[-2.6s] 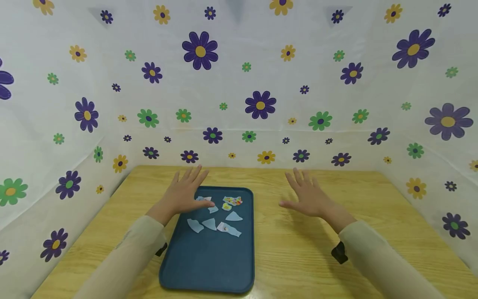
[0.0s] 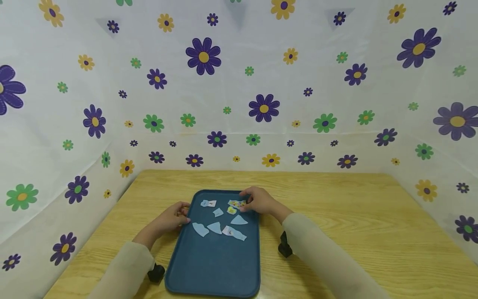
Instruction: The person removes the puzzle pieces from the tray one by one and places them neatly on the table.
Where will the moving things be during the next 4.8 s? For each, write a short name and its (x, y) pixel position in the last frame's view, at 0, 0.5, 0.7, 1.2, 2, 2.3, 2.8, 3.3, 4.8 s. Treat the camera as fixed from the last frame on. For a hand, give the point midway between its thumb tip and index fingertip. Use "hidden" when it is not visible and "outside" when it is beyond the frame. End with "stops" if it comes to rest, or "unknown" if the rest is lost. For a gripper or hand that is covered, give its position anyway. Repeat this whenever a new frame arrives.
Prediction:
colorful patterned puzzle piece: (238, 203) (237, 203) (237, 203) (236, 204) (237, 204) (239, 201) (247, 196) (264, 187) (275, 183)
right hand: (241, 200) (240, 202) (239, 203) (238, 204) (238, 203) (240, 200) (248, 195) (263, 187) (275, 182)

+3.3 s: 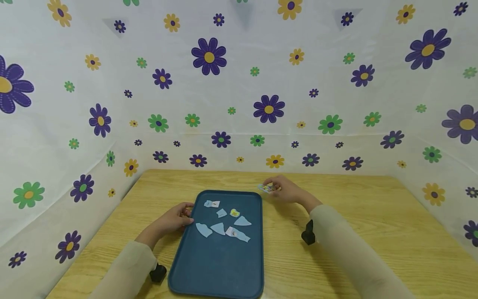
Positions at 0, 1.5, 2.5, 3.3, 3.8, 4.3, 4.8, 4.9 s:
colorful patterned puzzle piece: (268, 189) (279, 184) stops
right hand: (267, 188) (279, 183) (278, 185) (279, 183) (279, 184) (279, 183) (268, 184) (263, 186)

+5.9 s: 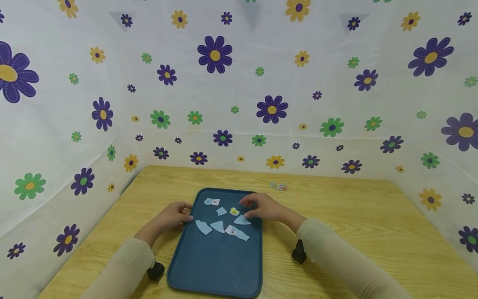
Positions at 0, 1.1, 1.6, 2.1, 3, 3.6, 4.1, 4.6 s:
light blue triangular puzzle piece: (241, 220) (242, 220) (242, 221) (242, 221) (244, 212) (254, 202) (262, 198) (275, 193)
right hand: (243, 208) (243, 218) (244, 218) (243, 219) (247, 207) (258, 199) (268, 197) (281, 192)

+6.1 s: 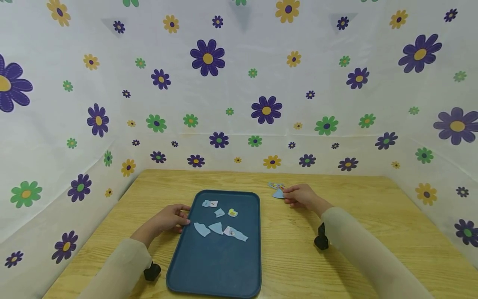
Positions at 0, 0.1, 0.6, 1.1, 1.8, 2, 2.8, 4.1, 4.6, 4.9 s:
right hand: (284, 191) (284, 191) (284, 192) (285, 192) (274, 191) (265, 192) (237, 204) (233, 212) stops

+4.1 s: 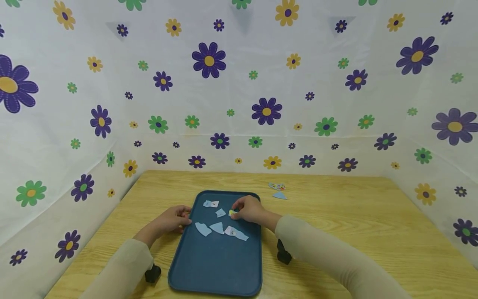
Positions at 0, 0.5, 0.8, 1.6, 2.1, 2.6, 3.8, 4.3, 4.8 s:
small yellow-patterned puzzle piece: (233, 213) (233, 213) (234, 209) (242, 202) (256, 202) (273, 202) (281, 201) stops
right hand: (234, 212) (233, 211) (234, 208) (245, 201) (260, 201) (275, 200) (282, 200) stops

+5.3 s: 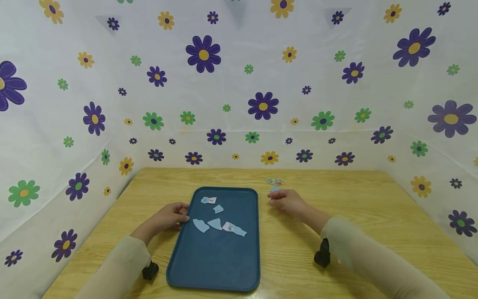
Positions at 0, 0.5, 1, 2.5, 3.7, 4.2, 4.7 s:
long blue and pink puzzle piece: (235, 229) (235, 229) (235, 229) (232, 230) (248, 217) (268, 206) (279, 204)
right hand: (270, 197) (254, 207) (239, 222) (234, 228) (251, 213) (269, 204) (279, 202)

